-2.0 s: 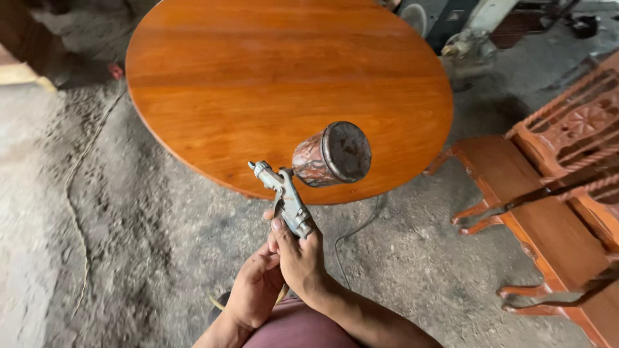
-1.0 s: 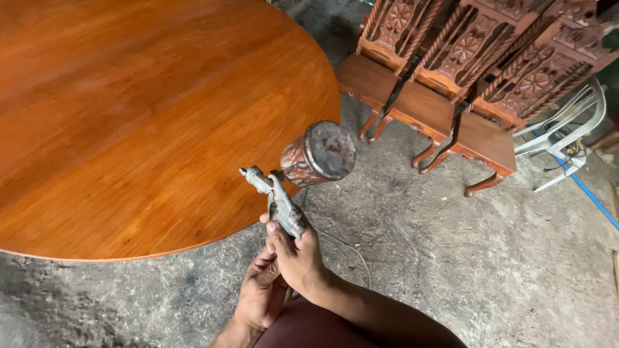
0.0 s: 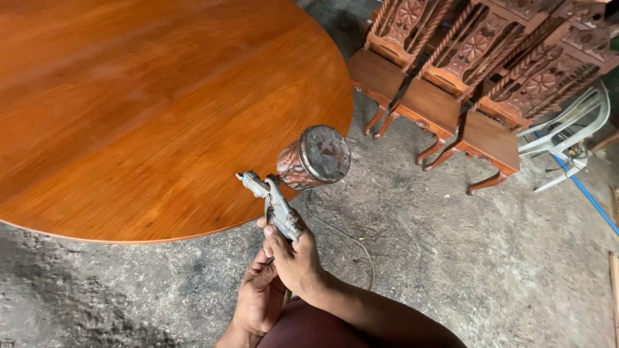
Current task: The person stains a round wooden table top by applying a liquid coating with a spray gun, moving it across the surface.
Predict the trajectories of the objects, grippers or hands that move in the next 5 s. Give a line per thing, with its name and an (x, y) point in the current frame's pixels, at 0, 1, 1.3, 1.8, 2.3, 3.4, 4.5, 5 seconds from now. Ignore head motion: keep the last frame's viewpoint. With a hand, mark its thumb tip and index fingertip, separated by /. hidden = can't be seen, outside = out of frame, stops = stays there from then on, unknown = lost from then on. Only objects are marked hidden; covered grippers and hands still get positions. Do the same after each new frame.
metal spray gun with paint cup: (282, 189) (246, 207) (239, 205) (222, 205) (197, 213) (139, 279) (276, 321) outside
long yellowish air hose: (287, 297) hidden hidden (259, 312) outside (248, 329) outside outside
left hand: (274, 262)/(278, 245) (251, 278)/(251, 272) (249, 278)/(249, 269) (246, 277)/(245, 270) (231, 278)/(232, 274) (216, 313)/(222, 297) (334, 347)/(332, 327) outside
right hand: (267, 228)/(261, 222) (235, 254)/(229, 251) (227, 256)/(220, 251) (218, 255)/(207, 254) (197, 265)/(185, 264) (175, 334)/(164, 339) outside outside

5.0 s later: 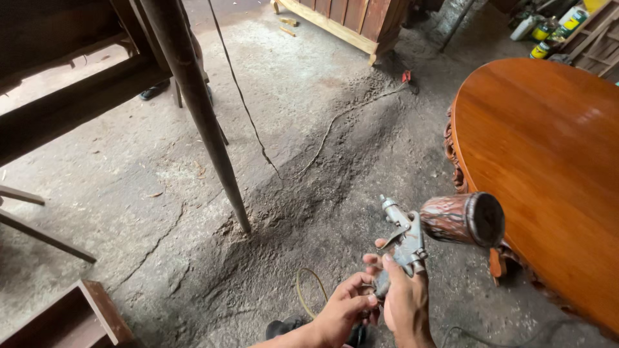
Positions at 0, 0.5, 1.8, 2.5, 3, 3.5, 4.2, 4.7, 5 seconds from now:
metal spray gun with paint cup: (416, 226) (399, 246) outside (442, 162) (453, 239) (456, 215) (443, 144) (448, 164) (469, 191)
long yellowish air hose: (302, 290) (271, 315) (418, 279) (341, 174) (353, 185) (359, 171) (362, 155) stops
left hand: (374, 299)/(378, 285) (358, 313)/(358, 308) (414, 287)/(406, 282) (334, 156)/(332, 157) (355, 175)/(352, 177) (356, 160)/(362, 159) (359, 149)/(358, 148) stops
right hand: (389, 259)/(386, 245) (372, 277)/(363, 268) outside/(611, 190) (426, 165)/(425, 174) (430, 232)/(422, 241) (434, 211)/(429, 221) (429, 146)/(429, 155) (433, 163)/(433, 177) (448, 185)/(445, 199)

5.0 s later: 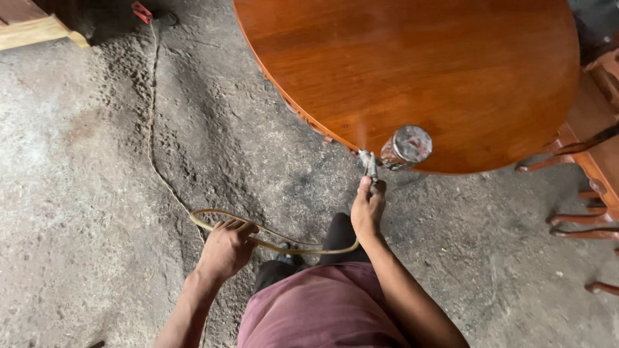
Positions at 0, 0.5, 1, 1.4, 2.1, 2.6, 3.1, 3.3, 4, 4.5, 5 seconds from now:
metal spray gun with paint cup: (382, 161) (337, 146) (362, 85) (338, 71) (464, 35) (537, 35) (599, 30) (611, 33) (491, 48) (369, 71) (378, 73)
long yellowish air hose: (266, 245) (271, 239) (296, 212) (353, 213) (424, 189) (500, 161) (569, 136) (572, 136) (493, 156) (458, 235) (472, 211)
left hand: (254, 238)/(256, 233) (262, 236)/(263, 227) (287, 213)/(283, 203) (348, 217)/(339, 207) (415, 198)/(412, 194) (495, 174)/(490, 175) (566, 149)/(557, 148) (568, 149)/(561, 146) (490, 171)/(476, 167) (474, 277)/(456, 277) (480, 236)/(464, 234)
right hand: (366, 179)/(367, 182) (336, 168)/(336, 174) (363, 100)/(358, 117) (341, 82)/(346, 102) (467, 45)/(464, 63) (538, 43)/(533, 60) (597, 38)/(587, 57) (601, 36)/(590, 53) (493, 54)/(490, 73) (373, 71)/(373, 96) (378, 75)/(386, 96)

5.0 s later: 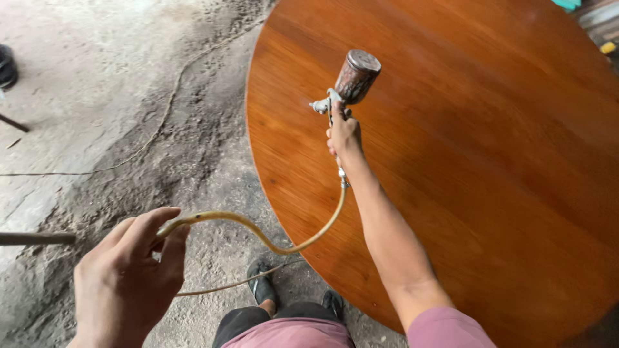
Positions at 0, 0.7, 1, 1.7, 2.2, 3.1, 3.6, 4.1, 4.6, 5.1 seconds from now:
metal spray gun with paint cup: (340, 99) (538, 231) (607, 277) (460, 188) (313, 75) (436, 182) (582, 271) (524, 248) (338, 136) (348, 153)
long yellowish air hose: (213, 215) (422, 273) (467, 311) (342, 260) (156, 243) (346, 257) (457, 301) (405, 283) (221, 270) (254, 257)
left hand: (183, 231)/(173, 213) (405, 268)/(398, 266) (446, 306)/(442, 306) (325, 261)/(318, 254) (125, 269)/(119, 260) (326, 258)/(324, 248) (443, 298)/(434, 294) (387, 280)/(383, 269) (194, 282)/(183, 266) (232, 261)/(222, 246)
right hand: (338, 99)/(335, 126) (537, 239)/(520, 253) (600, 284)/(579, 299) (464, 193)/(447, 213) (317, 74)/(308, 103) (438, 191)/(429, 211) (578, 283)/(557, 294) (525, 256)/(504, 270) (340, 143)/(331, 163) (348, 162)/(343, 183)

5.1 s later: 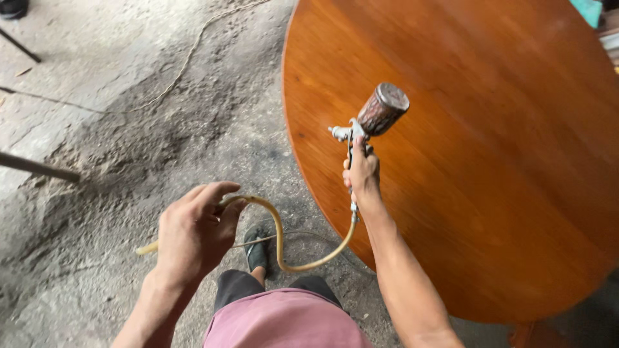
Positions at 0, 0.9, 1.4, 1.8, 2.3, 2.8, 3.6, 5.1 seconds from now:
metal spray gun with paint cup: (363, 129) (571, 329) (456, 246) (348, 147) (413, 212) (526, 305) (428, 238) (519, 343)
long yellowish air hose: (265, 203) (418, 347) (340, 281) (266, 234) (338, 261) (416, 320) (344, 274) (356, 307)
left hand: (244, 203)/(236, 187) (406, 344)/(403, 330) (326, 274)/(327, 258) (250, 232)/(245, 213) (323, 253)/(325, 237) (404, 310)/(405, 294) (326, 267)/(332, 254) (338, 294)/(341, 284)
right hand: (362, 137)/(353, 158) (562, 336)/(531, 347) (453, 257)/(435, 266) (344, 156)/(331, 173) (409, 227)/(398, 240) (517, 316)/(499, 319) (419, 250)/(407, 255) (499, 334)/(492, 341)

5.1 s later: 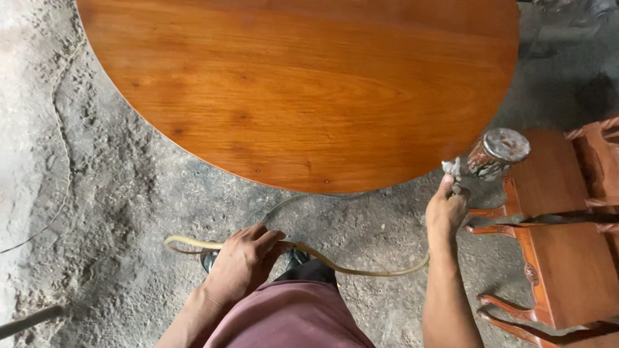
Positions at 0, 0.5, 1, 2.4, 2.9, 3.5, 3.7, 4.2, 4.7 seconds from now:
metal spray gun with paint cup: (466, 169) (285, 163) (232, 167) (244, 191) (304, 204) (432, 230) (404, 223) (406, 218) (522, 184)
long yellowish air hose: (305, 248) (190, 238) (167, 231) (216, 279) (258, 303) outside outside (385, 336) (447, 308)
left hand: (281, 250)/(280, 240) (170, 236)/(168, 223) (147, 228)/(145, 216) (202, 282)/(199, 273) (244, 309)/(238, 297) outside outside (375, 345)/(366, 329) (437, 317)/(427, 301)
right hand: (447, 175)/(450, 183) (283, 182)/(282, 189) (231, 189)/(235, 197) (247, 217)/(251, 218) (304, 232)/(309, 227) (419, 253)/(409, 251) (401, 252)/(388, 249) (406, 242)/(406, 241) (513, 200)/(503, 205)

